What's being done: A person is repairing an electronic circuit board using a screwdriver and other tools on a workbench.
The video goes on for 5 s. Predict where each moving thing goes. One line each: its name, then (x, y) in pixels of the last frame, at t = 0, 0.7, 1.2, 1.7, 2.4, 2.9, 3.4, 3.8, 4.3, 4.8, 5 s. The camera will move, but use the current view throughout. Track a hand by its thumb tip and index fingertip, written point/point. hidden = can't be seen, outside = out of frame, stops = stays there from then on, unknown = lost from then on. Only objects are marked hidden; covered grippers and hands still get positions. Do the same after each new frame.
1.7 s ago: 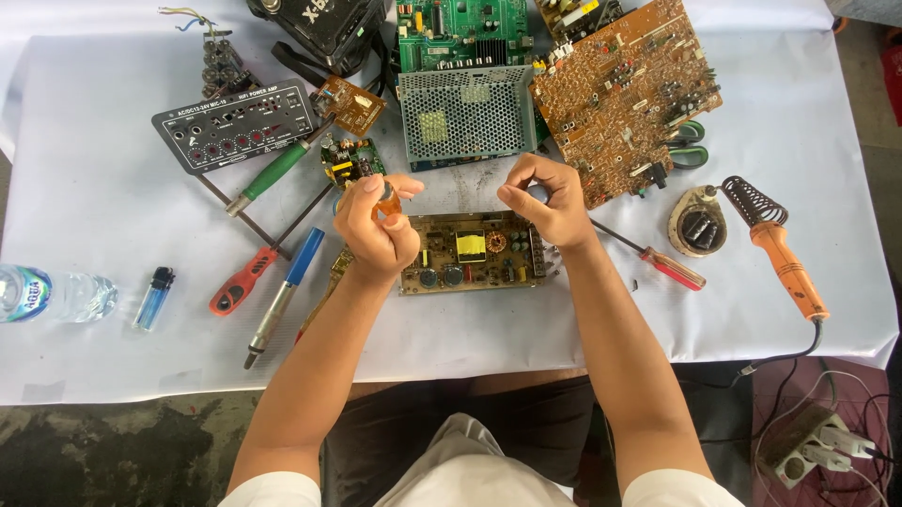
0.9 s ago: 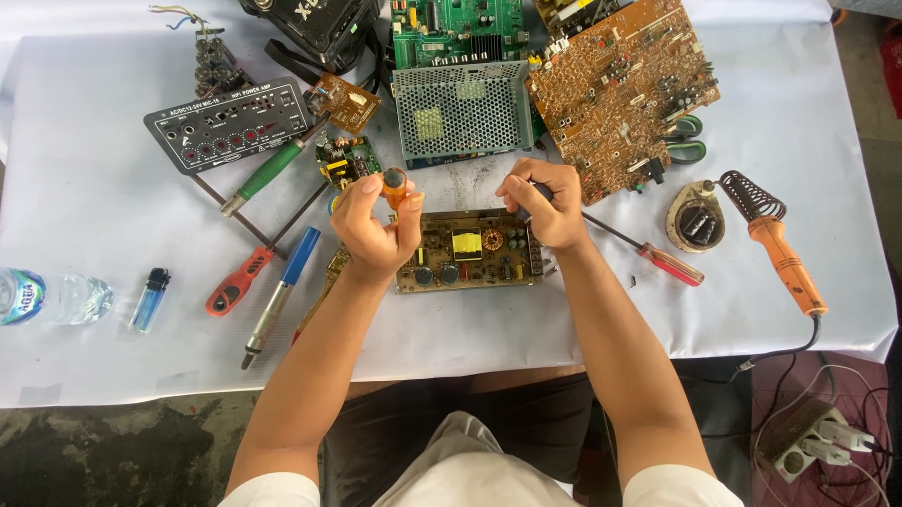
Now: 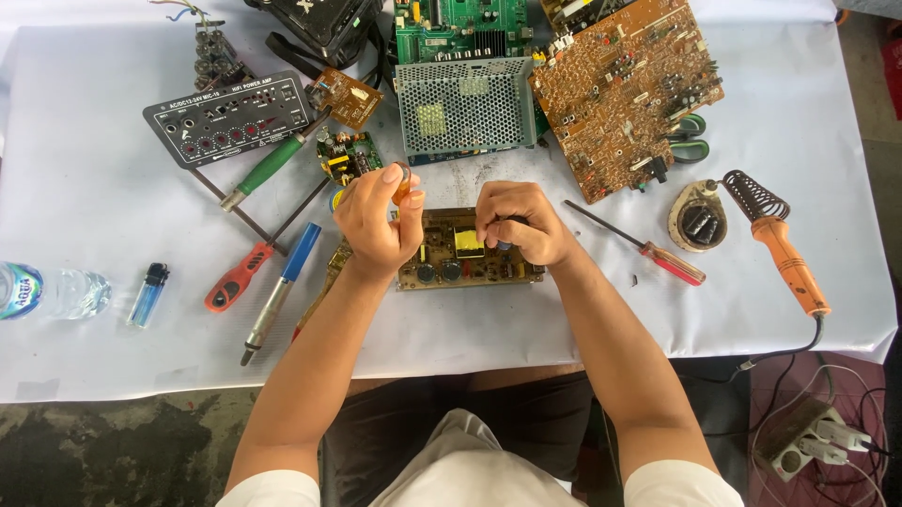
orange-handled screwdriver: (400, 187) (393, 189) (393, 181) (386, 179) (385, 177) (386, 177) (384, 178) (384, 178) (386, 178) (391, 182) (392, 182)
dark blue-handled screwdriver: (512, 227) (505, 224) (501, 234) (509, 226) (497, 234) (507, 229) (504, 231) (503, 232) (491, 234) stops
left hand: (414, 194)/(401, 167) (407, 187)/(396, 169) (400, 187)/(402, 165) (392, 187)/(394, 165) (393, 187)/(396, 162) (394, 187)/(397, 161) (394, 188)/(396, 161) (393, 188)/(397, 162) (396, 187)/(398, 162) (399, 188)/(402, 167) (404, 185)/(406, 168)
right hand: (490, 230)/(480, 242) (484, 229)/(461, 240) (484, 260)/(466, 240) (484, 242)/(480, 242) (486, 235)/(465, 236) (474, 244)/(478, 248) (471, 226)/(482, 252) (469, 229)/(484, 252) (470, 236)/(471, 252) (465, 258)/(477, 249) (458, 259)/(481, 246)

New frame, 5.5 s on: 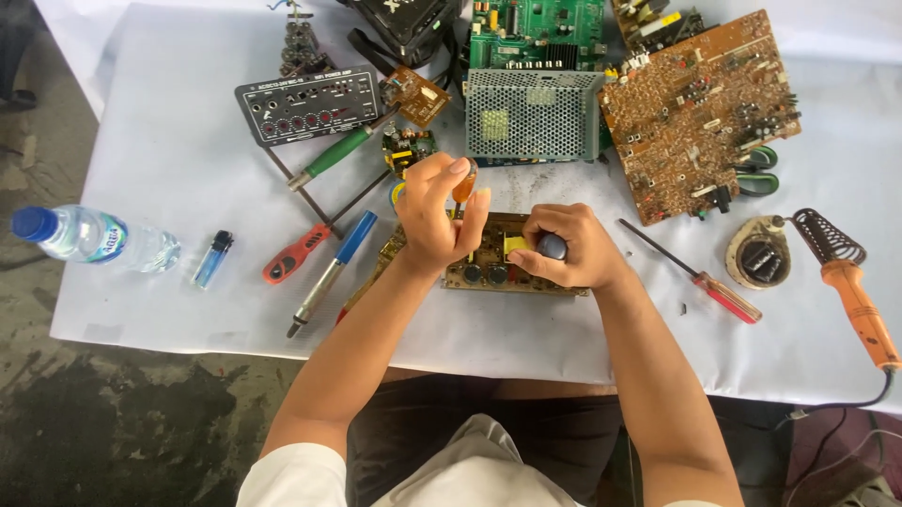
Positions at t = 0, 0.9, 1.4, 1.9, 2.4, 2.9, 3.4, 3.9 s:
orange-handled screwdriver: (462, 187) (461, 184) (459, 185) (459, 183) (461, 183) (462, 187) (466, 197) (490, 187)
dark blue-handled screwdriver: (551, 246) (590, 229) (610, 216) (601, 210) (598, 209) (601, 210) (593, 211) (577, 216)
left hand: (482, 189)/(469, 163) (469, 187)/(468, 161) (469, 190)/(463, 165) (470, 193)/(460, 168) (471, 191)/(462, 169) (472, 195)/(461, 172) (485, 207)/(466, 189) (509, 200)/(501, 167)
right hand: (512, 254)/(535, 253) (564, 210)/(571, 229) (584, 190)/(586, 213) (578, 181)/(579, 207) (574, 183)/(576, 208) (581, 183)/(580, 212) (573, 186)/(571, 211) (538, 207)/(558, 209)

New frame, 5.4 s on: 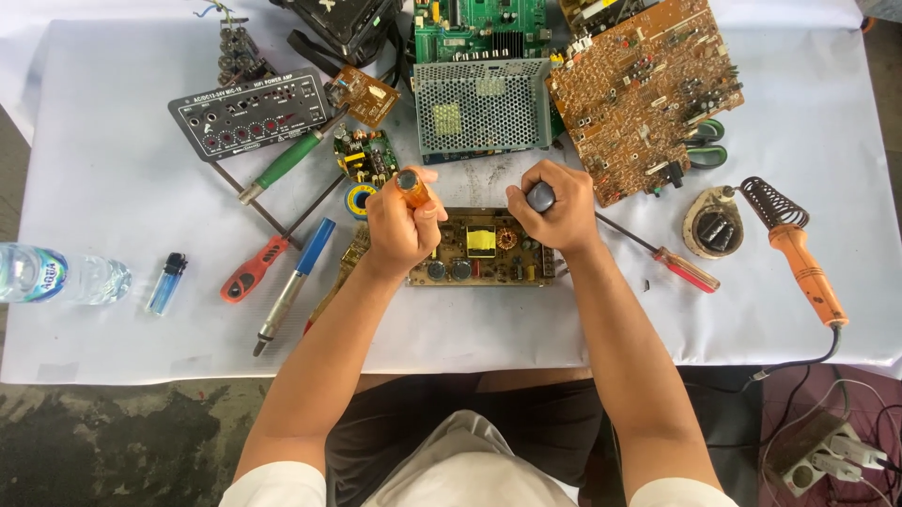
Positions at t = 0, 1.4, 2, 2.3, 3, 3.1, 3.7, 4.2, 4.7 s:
orange-handled screwdriver: (414, 192) (410, 210) (414, 202) (415, 197) stops

